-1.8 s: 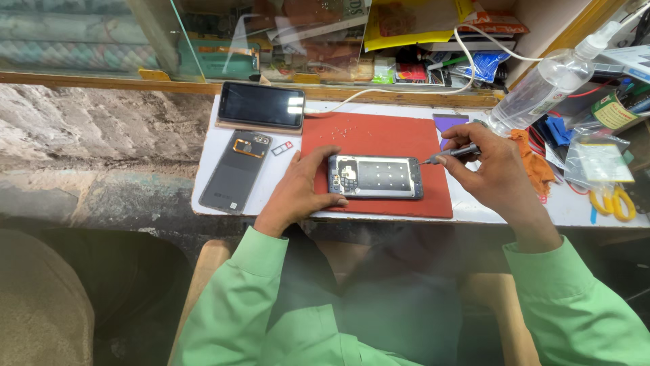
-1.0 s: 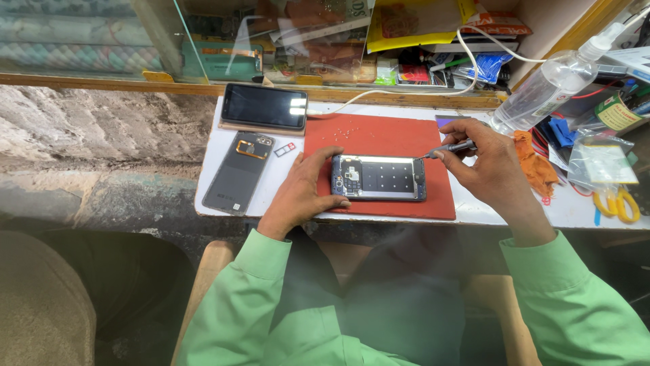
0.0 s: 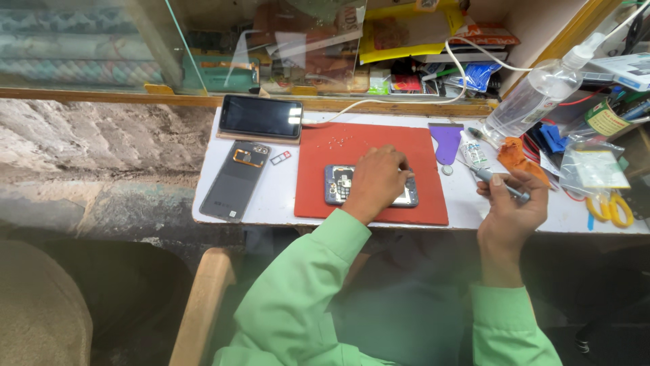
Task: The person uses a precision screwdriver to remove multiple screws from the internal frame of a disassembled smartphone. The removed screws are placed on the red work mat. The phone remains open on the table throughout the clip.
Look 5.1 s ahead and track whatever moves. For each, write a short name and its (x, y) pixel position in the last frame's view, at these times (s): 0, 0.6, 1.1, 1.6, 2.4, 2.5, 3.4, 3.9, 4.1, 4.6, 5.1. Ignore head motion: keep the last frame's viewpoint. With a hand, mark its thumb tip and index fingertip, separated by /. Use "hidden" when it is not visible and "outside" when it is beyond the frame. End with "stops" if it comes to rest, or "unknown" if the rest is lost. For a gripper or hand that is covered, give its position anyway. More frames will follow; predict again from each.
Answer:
grey precision screwdriver: (498, 183) (492, 188) (444, 184) (440, 187) (441, 186) (443, 186) (452, 206) (448, 206) (448, 204) (442, 195) (427, 187)
left hand: (411, 174)/(404, 170) (407, 159)/(405, 163) (395, 160)/(401, 166) (393, 160)/(399, 166) (387, 153)/(401, 166) (384, 151)/(402, 164) (335, 207)/(327, 161) (336, 207)/(328, 160) (337, 208)/(328, 160) (336, 208)/(325, 164) (421, 200)/(415, 185)
right hand: (496, 178)/(517, 170) (495, 187)/(515, 178) (442, 188)/(460, 177) (434, 193)/(453, 182) (440, 190)/(458, 179) (442, 189)/(460, 177) (446, 210)/(455, 191) (441, 210)/(447, 191) (441, 209)/(448, 190) (426, 197)/(431, 184) (424, 191)/(422, 166)

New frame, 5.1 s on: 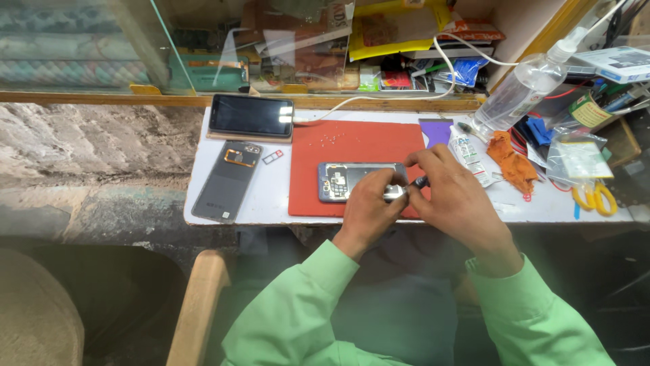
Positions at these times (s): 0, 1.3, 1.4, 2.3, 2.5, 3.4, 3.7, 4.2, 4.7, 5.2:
left hand: (411, 197)/(405, 183) (387, 213)/(395, 204) (388, 213)/(397, 204) (383, 212)/(394, 201) stops
right hand: (414, 189)/(412, 163) (408, 192)/(400, 170) (408, 181)/(414, 174) (408, 186)/(405, 173) (409, 185)/(406, 171) (404, 197)/(401, 166) (403, 196)/(391, 164) stops

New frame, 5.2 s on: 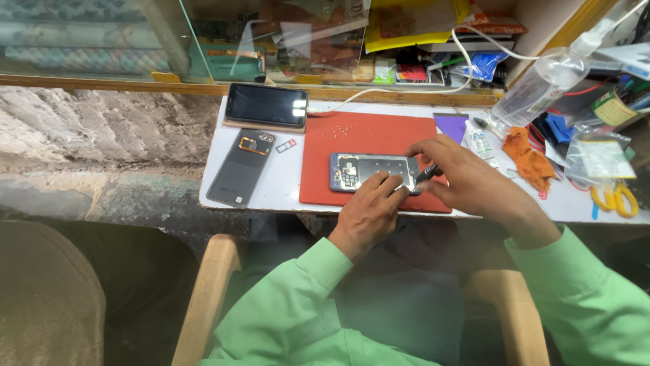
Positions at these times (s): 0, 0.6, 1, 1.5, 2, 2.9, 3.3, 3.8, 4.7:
grey precision screwdriver: (427, 174) (424, 174) (429, 173) (429, 174) (457, 171) (473, 170) (478, 168) (392, 158) (407, 149)
left hand: (391, 204)/(405, 191) (393, 205)/(408, 193) (392, 206)/(410, 191) (392, 207)/(408, 193) (402, 211)/(411, 194) (359, 120)/(351, 113) (344, 131)/(336, 132) (345, 146)/(329, 135) (340, 137)/(325, 132)
right hand: (415, 186)/(407, 156) (415, 173)/(417, 163) (416, 185)/(409, 152) (418, 186)/(414, 156) (441, 173)/(448, 154) (470, 169)/(486, 165) (481, 167)/(495, 163) (391, 164)/(403, 154) (495, 131)/(511, 124)

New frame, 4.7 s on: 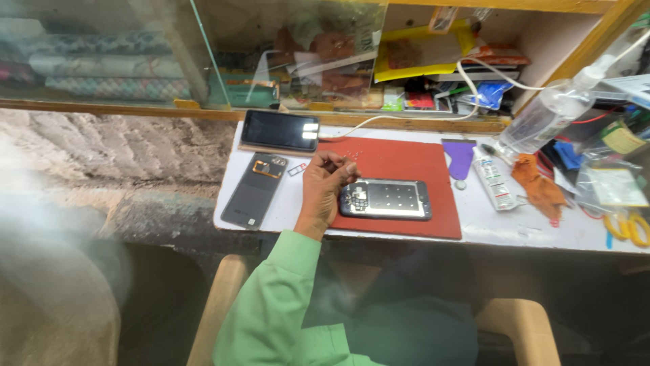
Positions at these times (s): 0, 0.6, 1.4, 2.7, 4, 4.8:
grey precision screwdriver: (417, 180) (427, 174) (392, 193) (413, 187) (385, 183) (418, 175)
left hand: (351, 166)/(337, 160) (351, 167)/(338, 162) (354, 173)/(341, 165) (356, 173)/(350, 167) (344, 162)/(350, 175) (343, 161)/(355, 168)
right hand: (503, 163)/(518, 157) (430, 183)/(441, 175) (386, 201)/(392, 198) (409, 194)/(424, 182) (377, 188)/(390, 170) (416, 181)/(434, 160)

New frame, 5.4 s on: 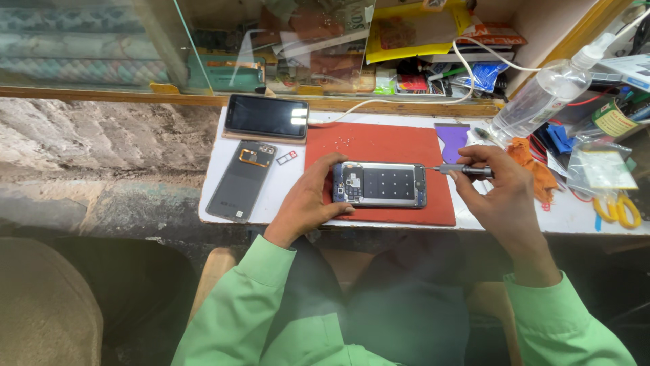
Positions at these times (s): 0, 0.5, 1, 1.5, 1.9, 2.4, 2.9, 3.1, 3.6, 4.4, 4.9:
grey precision screwdriver: (462, 170) (452, 167) (458, 167) (478, 176) (467, 179) (457, 172) (502, 197) (486, 188) (453, 179) (454, 173) (455, 173)
small round silver magnet: (456, 173) (456, 173) (456, 173) (456, 173) (456, 173) (456, 173) (456, 173) (458, 171) (424, 157) stops
left hand: (351, 212)/(343, 159) (353, 214)/(344, 159) (353, 213)/(345, 159) (354, 205)/(348, 165) (423, 177)/(417, 171) (416, 153)/(414, 157) (415, 153)/(412, 158) (415, 152)/(412, 157) (414, 152)/(414, 154) (405, 144)/(408, 149) (411, 148)/(414, 153)
right hand: (453, 174)/(464, 154) (445, 170)/(452, 151) (452, 170)/(460, 147) (472, 176)/(491, 158) (467, 179)/(486, 169) (461, 174)/(479, 161) (497, 191)/(506, 187) (484, 186)/(492, 182) (453, 185)/(461, 179) (452, 177)/(461, 171) (455, 177)/(465, 171)

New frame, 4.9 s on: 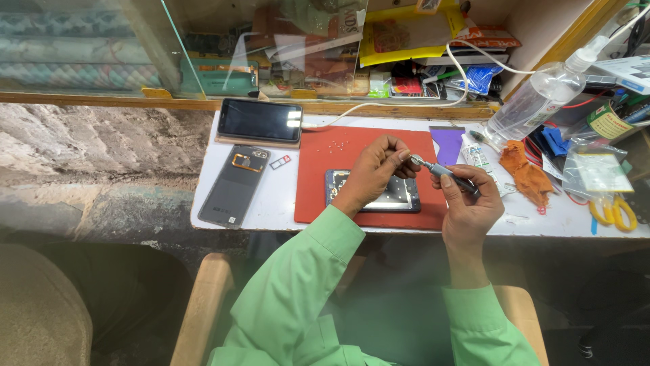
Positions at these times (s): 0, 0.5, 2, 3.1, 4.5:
grey precision screwdriver: (447, 175) (448, 176) (450, 174) (454, 161) (432, 154)
small round silver magnet: (415, 160) (417, 160) (417, 161) (425, 169) (416, 166)
left hand: (403, 150)/(406, 155) (403, 150)/(406, 155) (403, 149)/(407, 155) (345, 211)/(336, 163) (337, 215)/(332, 163)
right hand: (446, 179)/(457, 173) (446, 179)/(458, 171) (448, 175)/(459, 170) (445, 168)/(457, 150) (423, 160)/(429, 143)

